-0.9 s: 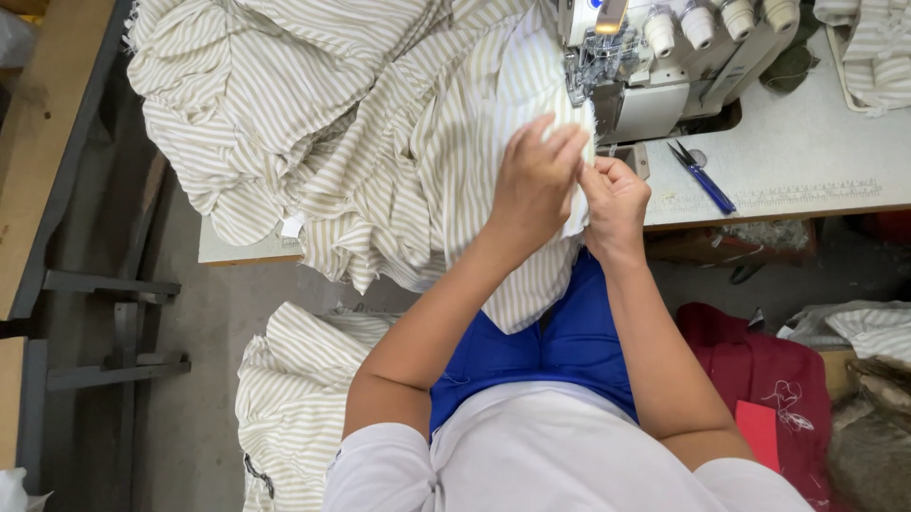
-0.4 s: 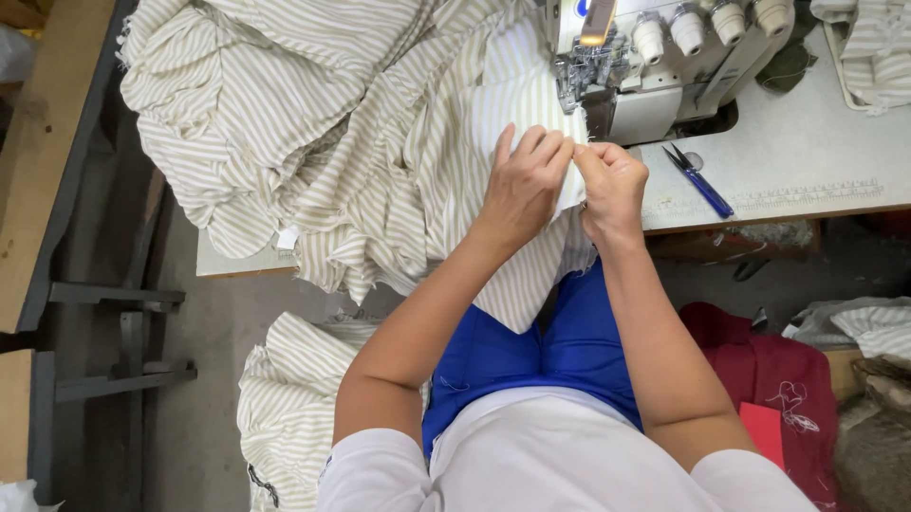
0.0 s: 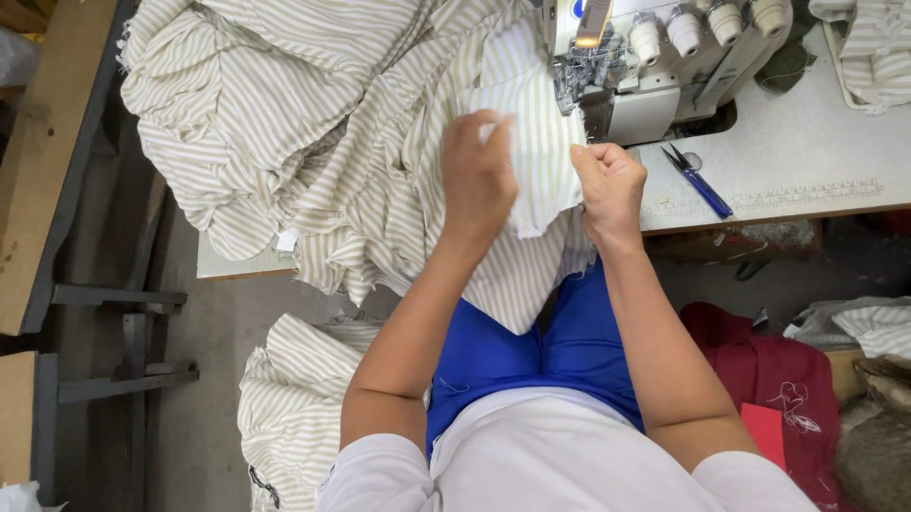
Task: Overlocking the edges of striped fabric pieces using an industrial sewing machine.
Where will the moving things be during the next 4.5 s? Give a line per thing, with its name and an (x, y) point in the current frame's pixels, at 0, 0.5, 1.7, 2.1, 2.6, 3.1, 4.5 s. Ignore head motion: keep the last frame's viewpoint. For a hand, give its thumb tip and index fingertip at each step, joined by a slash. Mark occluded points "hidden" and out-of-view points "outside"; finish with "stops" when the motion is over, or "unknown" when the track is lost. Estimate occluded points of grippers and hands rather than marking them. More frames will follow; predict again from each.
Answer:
beige and white striped garment piece: (505, 164) (497, 164) (487, 175) (501, 186) (485, 182) (486, 174) (481, 154)
left hand: (492, 143)/(511, 123) (451, 127)/(450, 115) (506, 169)/(504, 161) (481, 142)/(463, 126) (550, 167)/(565, 145) (554, 166)/(568, 142) (531, 137)/(546, 131)
right hand: (578, 148)/(577, 155) (573, 156)/(568, 130) (576, 156)/(570, 129) (572, 159)/(570, 133) (572, 163)/(580, 165) (576, 172)/(572, 173) (574, 147)/(581, 171)

